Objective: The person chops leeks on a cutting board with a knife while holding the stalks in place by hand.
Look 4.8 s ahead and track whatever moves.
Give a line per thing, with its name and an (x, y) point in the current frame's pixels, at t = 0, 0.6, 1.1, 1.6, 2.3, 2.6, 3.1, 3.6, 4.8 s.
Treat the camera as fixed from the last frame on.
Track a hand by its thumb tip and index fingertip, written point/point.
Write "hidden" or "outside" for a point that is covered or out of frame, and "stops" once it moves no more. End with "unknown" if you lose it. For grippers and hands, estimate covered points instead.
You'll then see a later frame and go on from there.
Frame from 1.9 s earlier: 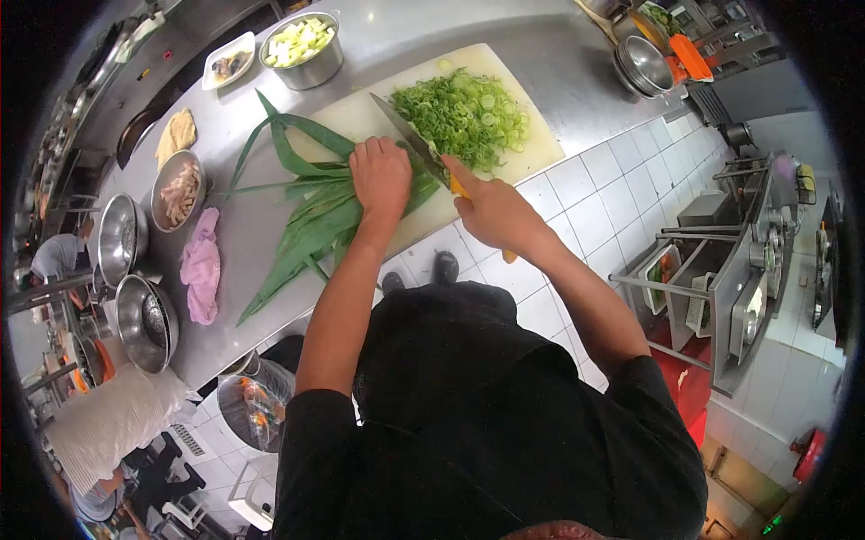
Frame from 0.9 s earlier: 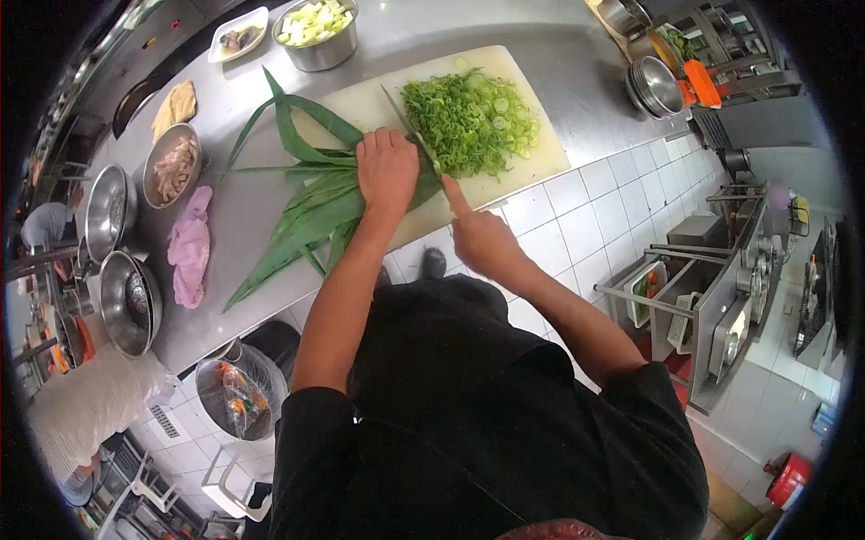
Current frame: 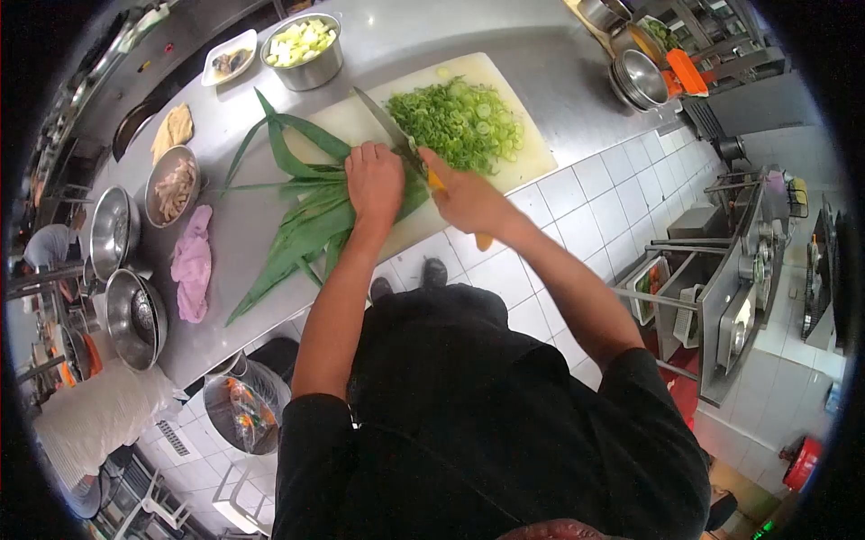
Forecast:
yellow-handled chef's knife: (416, 158) (411, 163) (434, 191) (413, 168) (412, 170) (413, 162) (407, 164) (423, 190) (428, 195)
right hand: (443, 194)/(429, 148) (445, 225)/(435, 176) (465, 230)/(449, 180) (447, 220)/(436, 172) (446, 238)/(441, 191) (442, 196)/(430, 150) (441, 225)/(433, 177) (463, 250)/(450, 195) (465, 241)/(449, 189)

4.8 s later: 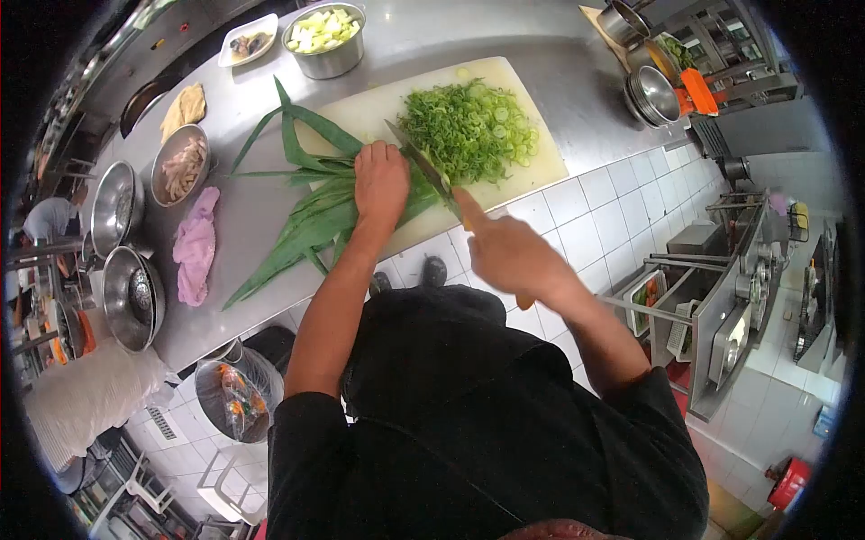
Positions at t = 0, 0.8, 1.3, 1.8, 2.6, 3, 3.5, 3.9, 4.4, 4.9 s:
yellow-handled chef's knife: (445, 193) (421, 165) (434, 182) (445, 184) (439, 180) (439, 191) (422, 158) (428, 179) (443, 192) (414, 161)
right hand: (479, 241)/(466, 188) (453, 232)/(447, 184) (470, 246)/(457, 193) (475, 219)/(457, 170) (467, 220)/(453, 168) (477, 257)/(467, 199) (450, 200)/(438, 151) (464, 247)/(455, 195) (473, 228)/(456, 177) (438, 213)/(432, 160)

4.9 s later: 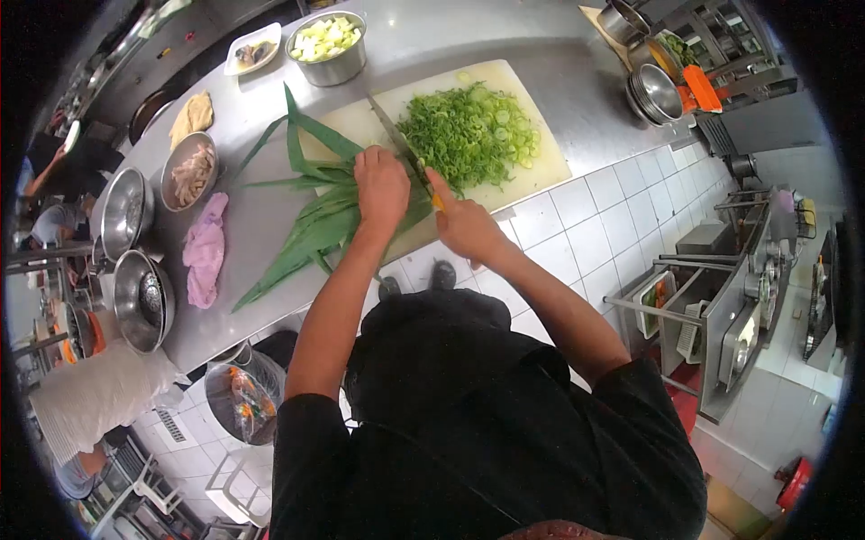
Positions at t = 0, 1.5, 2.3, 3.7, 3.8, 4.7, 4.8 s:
yellow-handled chef's knife: (416, 165) (434, 204) (429, 193) (414, 167) (423, 174) (411, 170) (420, 179)
right hand: (441, 216)/(434, 164) (473, 264)/(463, 215) (463, 238)/(450, 183) (445, 212)/(433, 165) (451, 208)/(436, 160) (441, 209)/(430, 161) (450, 213)/(436, 163)

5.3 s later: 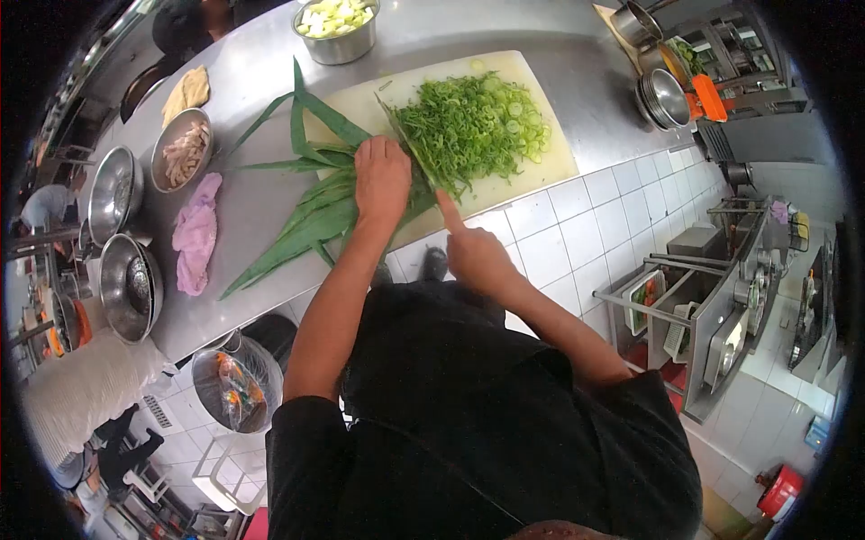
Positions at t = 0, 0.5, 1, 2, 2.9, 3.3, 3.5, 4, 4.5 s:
yellow-handled chef's knife: (424, 171) (412, 150) (405, 137) (452, 156) (437, 159) (456, 180) (446, 181) (452, 178) (428, 149)
bunch of green leek stalks: (335, 193) (331, 191) (334, 212) (335, 190) stops
left hand: (402, 152)/(398, 147) (396, 143)/(385, 136) (395, 162)/(386, 169) (408, 158)/(399, 157) (415, 152)/(408, 149) stops
right hand: (453, 243)/(449, 193) (413, 211)/(424, 153) (417, 202)/(419, 147) (472, 207)/(471, 161) (458, 227)/(462, 180) (480, 220)/(472, 167) (475, 239)/(470, 187) (480, 217)/(467, 166) (455, 195)/(445, 146)

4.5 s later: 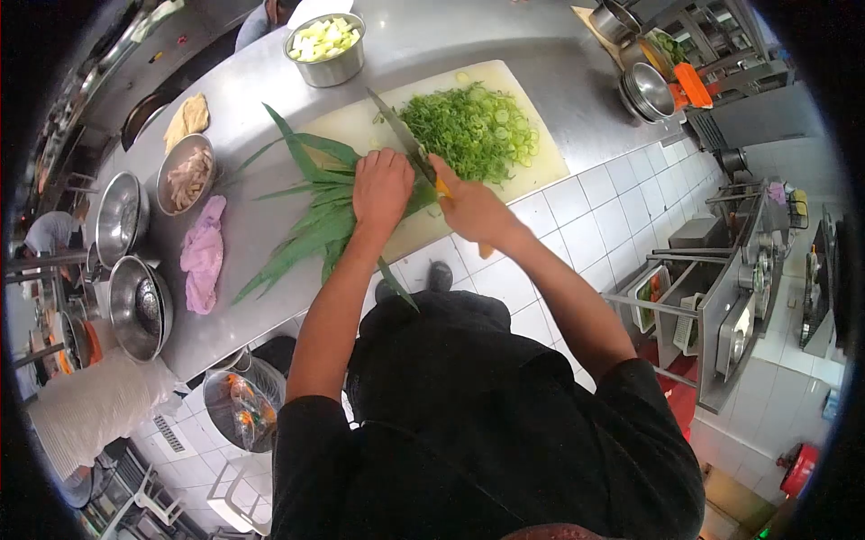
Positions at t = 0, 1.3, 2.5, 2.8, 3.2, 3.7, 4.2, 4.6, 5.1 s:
yellow-handled chef's knife: (420, 161) (420, 163) (416, 165) (440, 194) (436, 190) (442, 189) (430, 188) (433, 184) (413, 165)
right hand: (449, 202)/(436, 156) (447, 207)/(439, 162) (444, 209)/(435, 163) (473, 232)/(456, 180) (467, 251)/(459, 199) (471, 221)/(460, 177) (460, 248)/(455, 201) (461, 220)/(448, 171) (443, 214)/(435, 164)

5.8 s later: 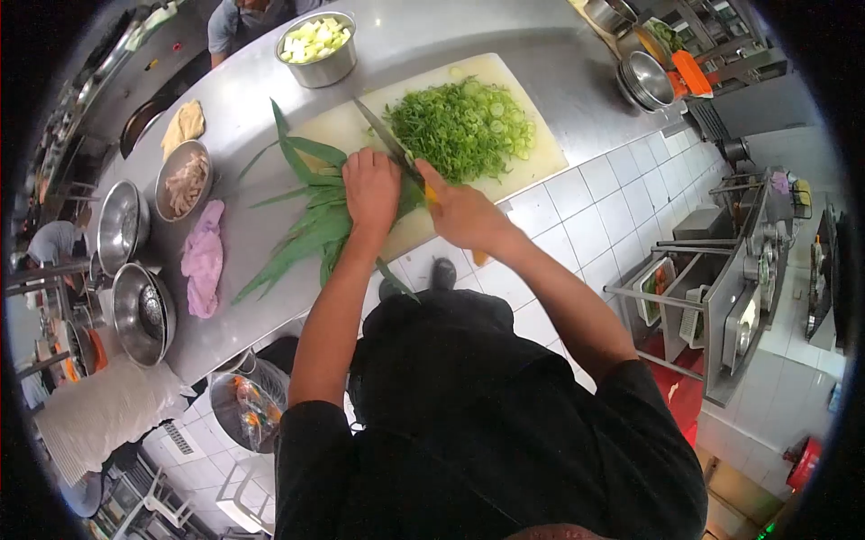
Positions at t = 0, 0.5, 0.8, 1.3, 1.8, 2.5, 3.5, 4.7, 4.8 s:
yellow-handled chef's knife: (409, 167) (433, 198) (431, 198) (435, 195) (409, 170) (409, 171) (406, 174) (421, 198) (422, 197)
right hand: (438, 206)/(425, 157) (468, 254)/(454, 204) (468, 257)/(456, 201) (467, 227)/(450, 177) (438, 212)/(426, 166) (439, 210)/(425, 162) (442, 234)/(429, 187) (463, 258)/(444, 201) (456, 251)/(442, 198)

